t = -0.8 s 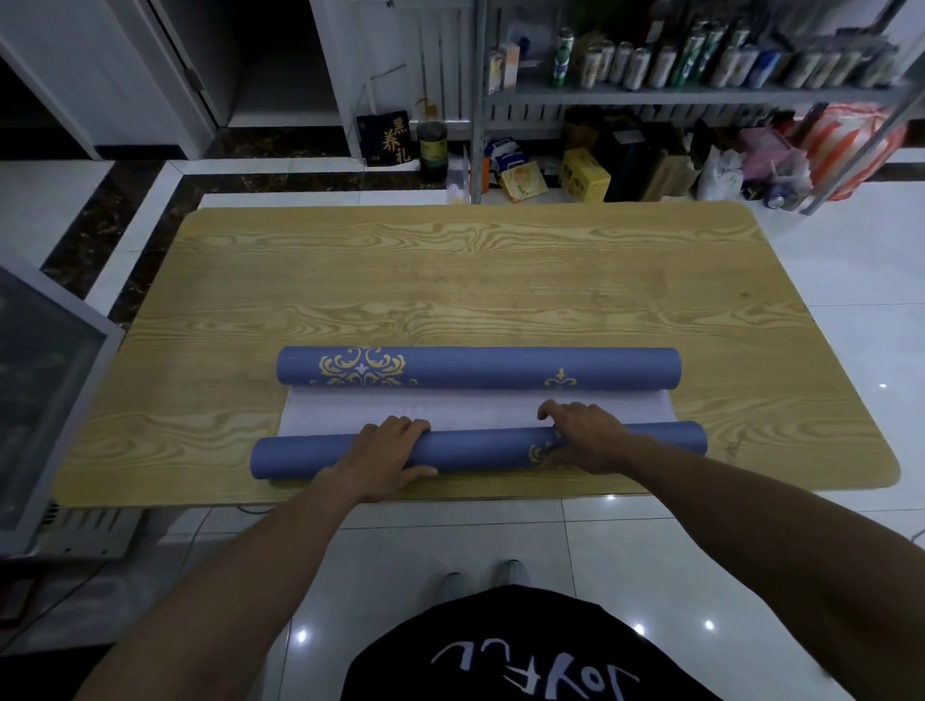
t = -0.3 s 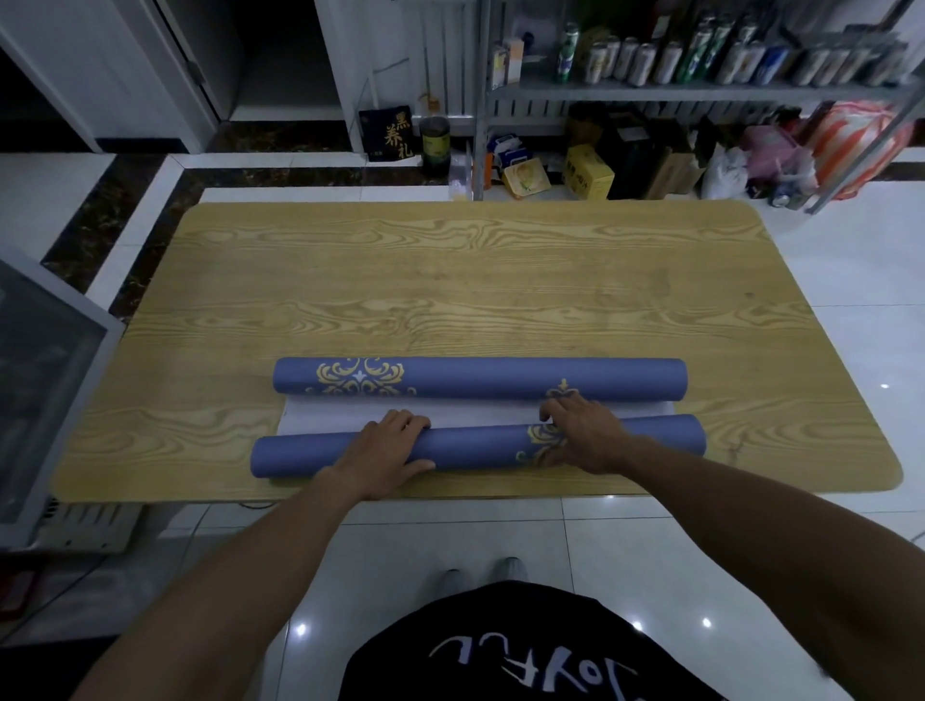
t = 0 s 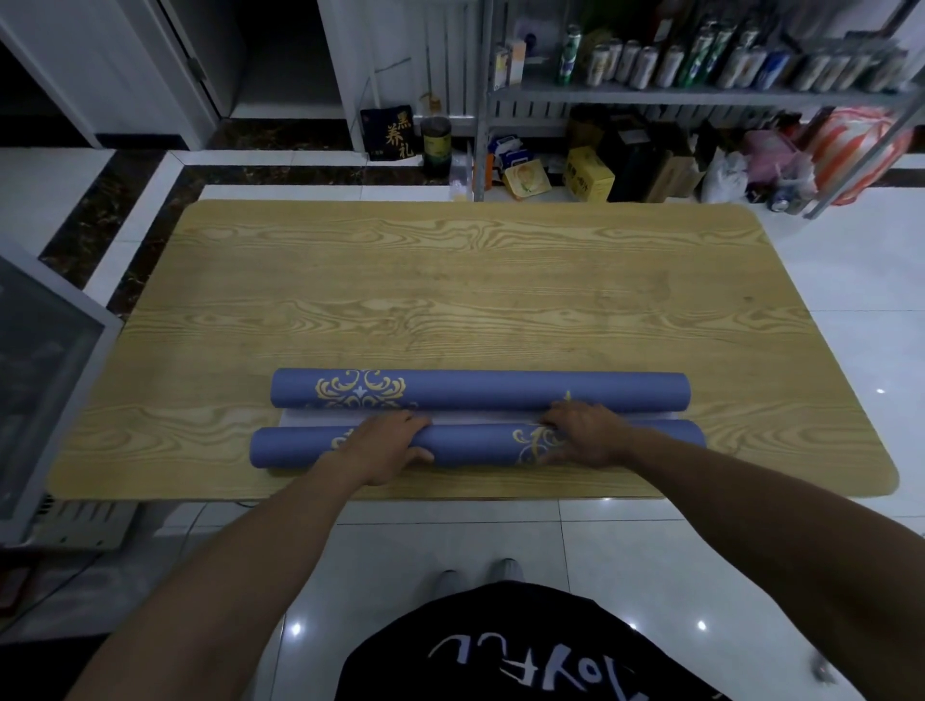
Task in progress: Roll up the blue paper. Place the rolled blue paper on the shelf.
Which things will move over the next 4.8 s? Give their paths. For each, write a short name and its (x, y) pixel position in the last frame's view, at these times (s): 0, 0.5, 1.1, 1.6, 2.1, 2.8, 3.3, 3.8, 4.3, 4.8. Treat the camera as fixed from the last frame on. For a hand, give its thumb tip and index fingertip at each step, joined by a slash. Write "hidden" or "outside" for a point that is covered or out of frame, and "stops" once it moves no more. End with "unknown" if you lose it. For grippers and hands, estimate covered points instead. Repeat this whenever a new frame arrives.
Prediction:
blue patterned paper roll: (478, 421) (477, 427) (481, 425) (482, 430) stops
left hand: (432, 450)/(429, 418) (433, 469)/(427, 421) (431, 450)/(417, 407) (434, 467)/(423, 420) (440, 456)/(430, 422) (445, 445)/(430, 423) (446, 438)/(440, 424) (441, 445)/(441, 400) (442, 442)/(444, 402) (449, 443)/(451, 403)
right hand: (538, 460)/(540, 418) (538, 452)/(536, 421) (535, 452)/(549, 421) (535, 451)/(549, 426) (531, 456)/(546, 432) (536, 466)/(542, 422) (539, 468)/(549, 426) (533, 446)/(531, 412) (529, 441)/(528, 414) (518, 439)/(525, 418)

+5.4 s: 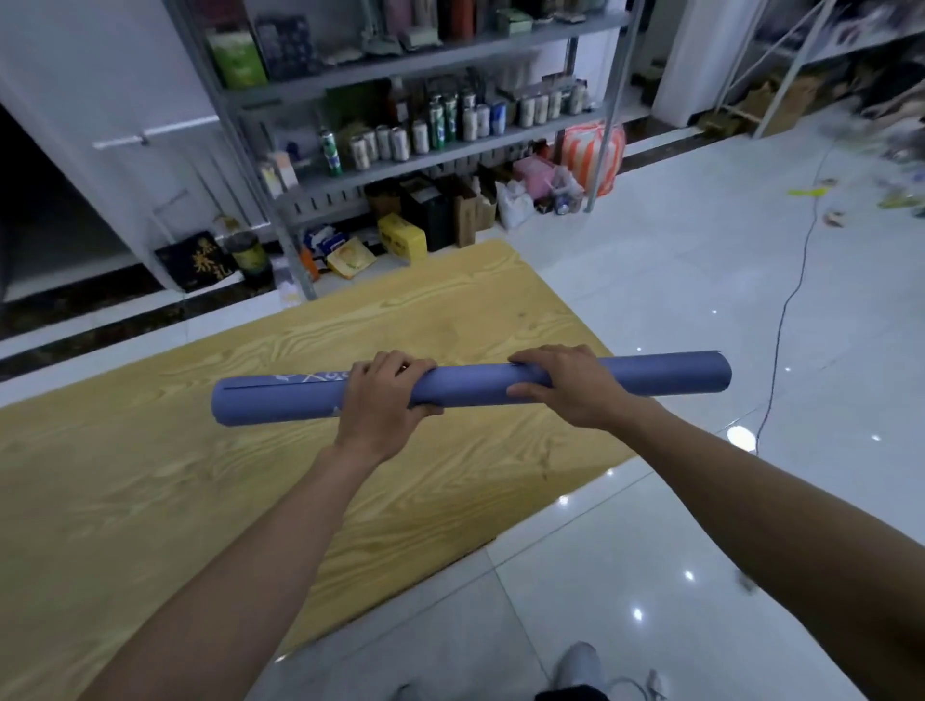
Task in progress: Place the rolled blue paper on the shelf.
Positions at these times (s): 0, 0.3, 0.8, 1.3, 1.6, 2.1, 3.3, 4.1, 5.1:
blue patterned paper roll: (473, 384) (603, 311) (678, 208) (677, 109) (647, 57) outside outside outside outside
left hand: (438, 411)/(428, 367) (562, 333)/(555, 291) (644, 222)/(638, 191) (650, 122)/(634, 103) (629, 63)/(604, 55) outside outside outside outside
right hand: (510, 385)/(511, 358) (644, 312)/(637, 287) (719, 203)/(706, 189) (701, 101)/(689, 91) (665, 50)/(652, 39) outside outside outside outside

